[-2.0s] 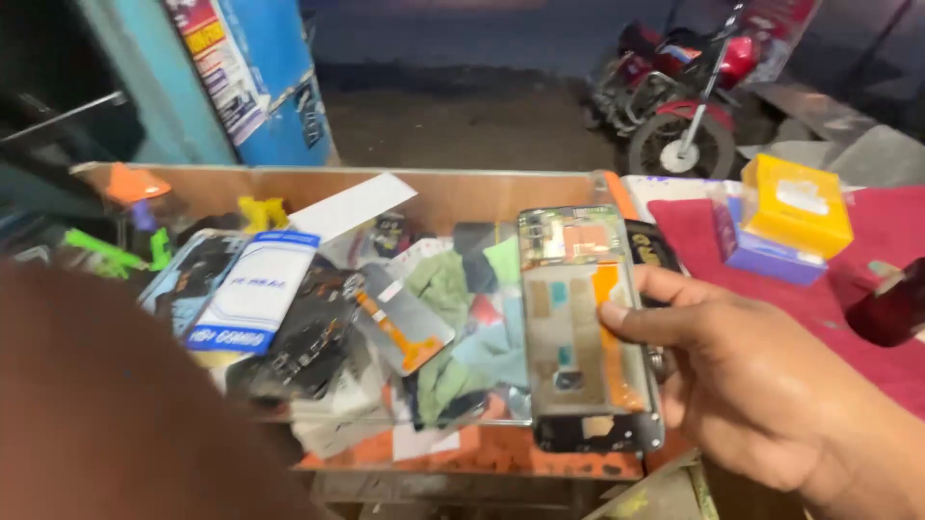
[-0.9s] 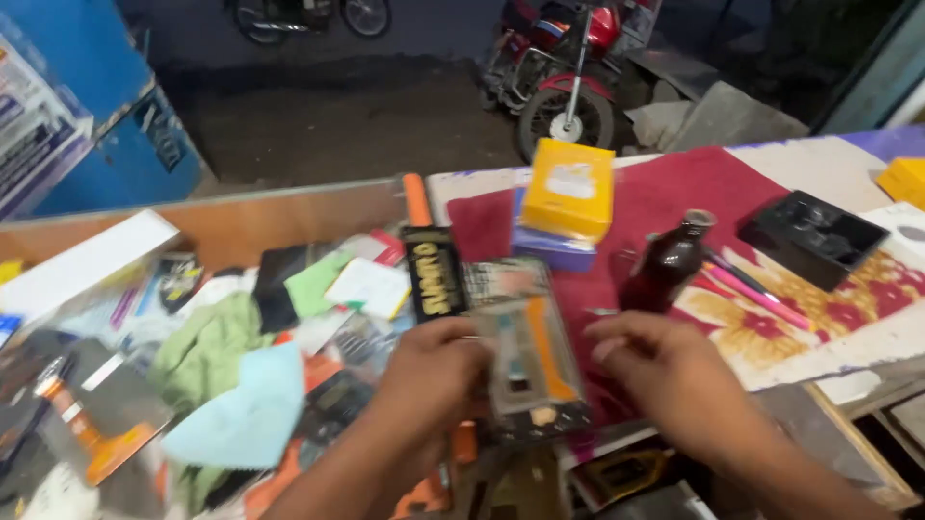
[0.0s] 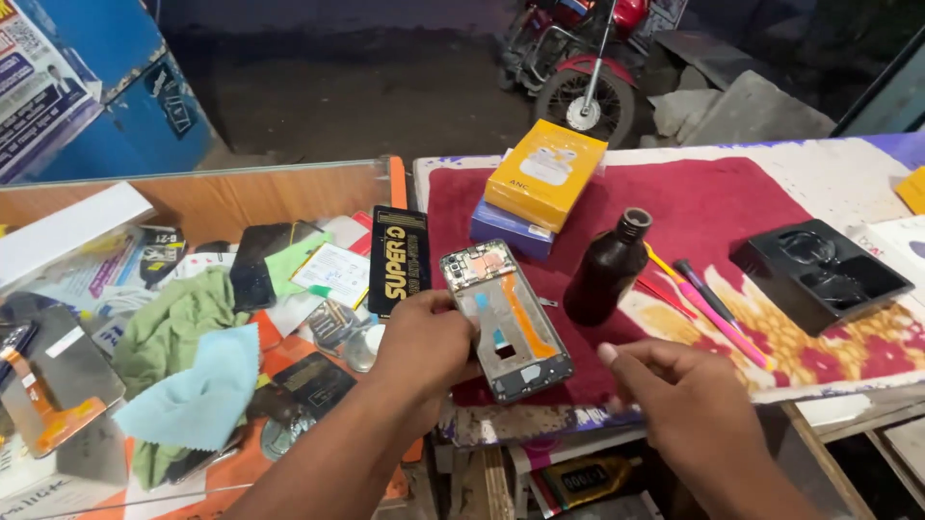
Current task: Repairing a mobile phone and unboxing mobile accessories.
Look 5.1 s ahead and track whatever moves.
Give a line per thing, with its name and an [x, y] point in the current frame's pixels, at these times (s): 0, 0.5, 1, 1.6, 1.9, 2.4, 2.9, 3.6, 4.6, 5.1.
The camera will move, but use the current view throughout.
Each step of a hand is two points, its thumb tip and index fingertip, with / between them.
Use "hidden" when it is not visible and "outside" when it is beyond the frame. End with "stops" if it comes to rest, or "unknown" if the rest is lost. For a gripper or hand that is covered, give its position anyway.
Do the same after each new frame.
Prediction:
disassembled phone frame: [506, 321] [558, 294] [538, 342] [543, 361] stops
brown bottle: [607, 270] [607, 270] [607, 270] [648, 265] [605, 257] [492, 294] [467, 285] [334, 339] [270, 333] [270, 333]
white bottle cap: [376, 338] [376, 338] [376, 338] [387, 316] [393, 304] [443, 221] [426, 195] [304, 261] [229, 299] [229, 299]
stack of yellow and blue earbud boxes: [539, 185] [539, 185] [539, 185] [539, 185] [539, 185] [539, 185] [539, 185] [539, 185] [547, 191] [624, 133]
left hand: [475, 322]/[483, 305] [505, 270]/[510, 287] [499, 322]/[465, 278] [448, 318]/[417, 285] [416, 302]/[410, 307] [445, 232]/[456, 209] [406, 223]/[393, 191] [338, 248]/[368, 226] [508, 202]/[480, 195] [626, 155]/[595, 151]
right hand: [604, 353]/[604, 370] [604, 337]/[599, 315] [601, 334]/[609, 333] [632, 301]/[681, 250] [601, 289]/[632, 223] [491, 315]/[476, 249] [454, 281]/[442, 256] [307, 406]/[324, 357] [553, 198]/[557, 198] [671, 177]/[665, 149]

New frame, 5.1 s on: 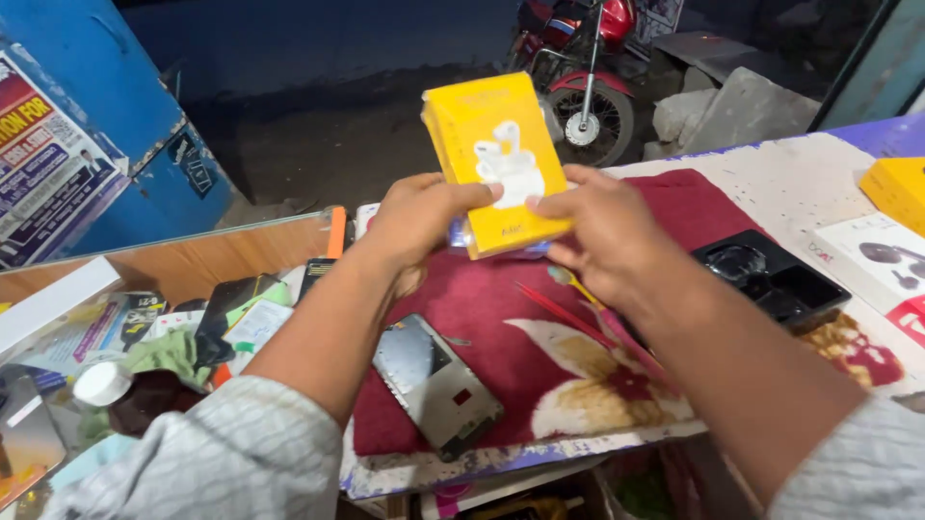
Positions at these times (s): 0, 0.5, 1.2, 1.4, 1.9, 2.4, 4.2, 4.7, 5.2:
stack of yellow and blue earbud boxes: [496, 166] [522, 202] [641, 326] [637, 369] outside hidden hidden hidden hidden
yellow Realme earbuds box: [899, 191] [899, 191] [899, 191] [899, 191] [899, 191] [899, 191] [702, 200] [654, 193] [693, 223]
left hand: [488, 192]/[471, 188] [523, 193]/[534, 194] [606, 223]/[623, 247] [591, 237]/[611, 268] [574, 230]/[580, 266] [663, 237]/[667, 258] [691, 179]/[693, 116] [638, 162]/[636, 131] [651, 192]/[636, 131]
right hand: [536, 208]/[539, 177] [851, 209]/[843, 214] [691, 366]/[655, 296] [691, 400]/[677, 341] outside unknown

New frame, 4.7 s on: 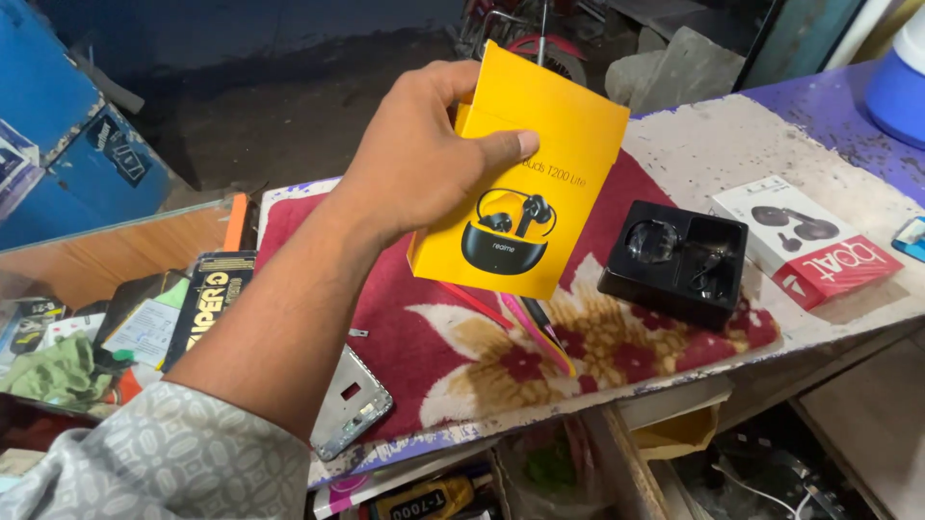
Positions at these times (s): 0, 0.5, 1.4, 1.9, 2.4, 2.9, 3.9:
yellow Realme earbuds box: [520, 181] [539, 217] [578, 353] [650, 390] [662, 393] [660, 395] [659, 388]
black plastic packaging tray: [675, 263] [675, 263] [694, 245] [683, 212] [708, 249] [681, 276] hidden
left hand: [528, 144]/[529, 110] [531, 177]/[512, 112] [568, 279]/[561, 234] [632, 334]/[608, 269] [634, 329]/[615, 323] [610, 323]/[585, 304] [614, 343]/[590, 339]

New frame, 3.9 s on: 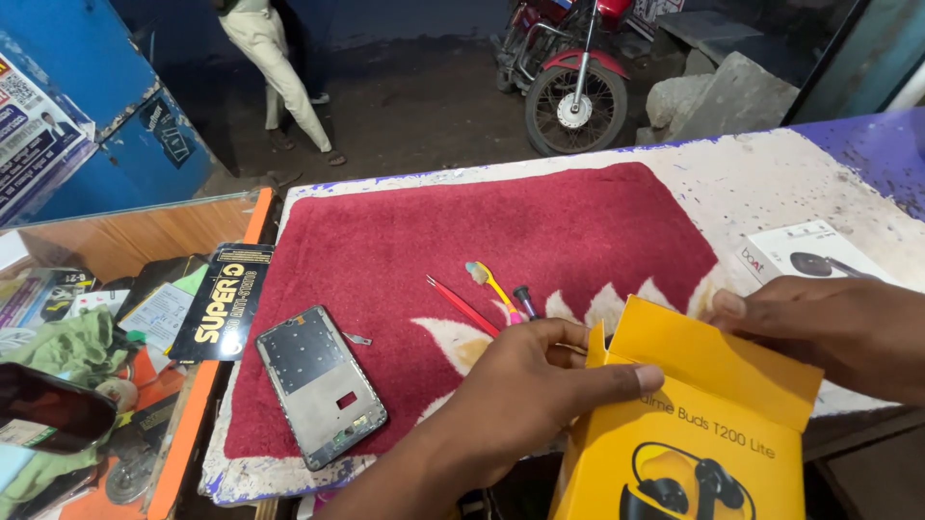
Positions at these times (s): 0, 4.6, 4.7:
left hand: [649, 379]/[620, 370] [574, 320]/[582, 329] [570, 324]/[578, 328]

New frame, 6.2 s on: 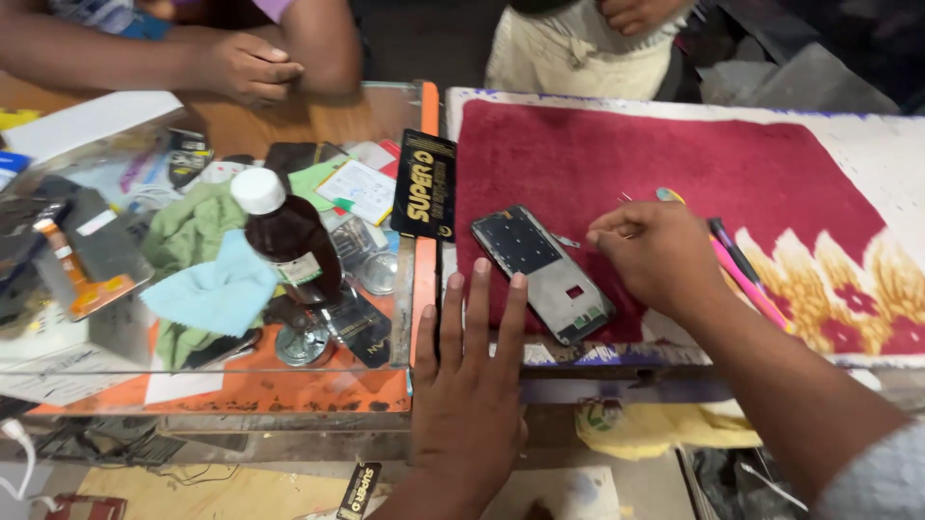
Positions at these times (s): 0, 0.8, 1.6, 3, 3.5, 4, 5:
disassembled phone frame: [542, 274] [542, 274] [542, 274] [592, 239] stops
small metal blade: [567, 241] [622, 301] [595, 258] [551, 191] [538, 222] [536, 222] [546, 209]
wooden drawer: [636, 387] [705, 378] hidden hidden hidden hidden hidden
left hand: [504, 389]/[513, 281] [621, 281]/[623, 308] [602, 233]/[600, 241] [545, 248]/[515, 197] [532, 219]/[523, 220] stops
right hand: [596, 240]/[598, 239] [657, 314]/[651, 314] [618, 255]/[616, 257] [557, 182]/[557, 184] [553, 210]/[552, 204] [548, 207]/[549, 205] [560, 199]/[560, 198]

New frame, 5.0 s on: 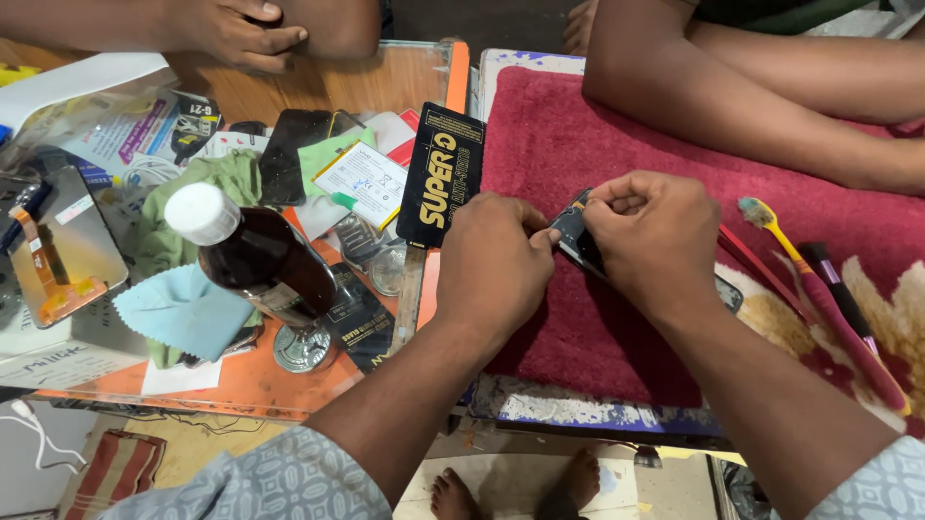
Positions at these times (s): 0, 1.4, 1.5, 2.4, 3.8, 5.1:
disassembled phone frame: [636, 263] [638, 263] [637, 263] [636, 262] [637, 262] [641, 291]
small metal blade: [578, 207] [565, 219] [564, 219] [558, 223] [555, 224] [567, 238]
right hand: [597, 203]/[598, 200] [583, 214]/[583, 209] [579, 216]/[580, 209] [572, 216]/[578, 212] [571, 217]/[576, 214] [581, 243]/[575, 234]

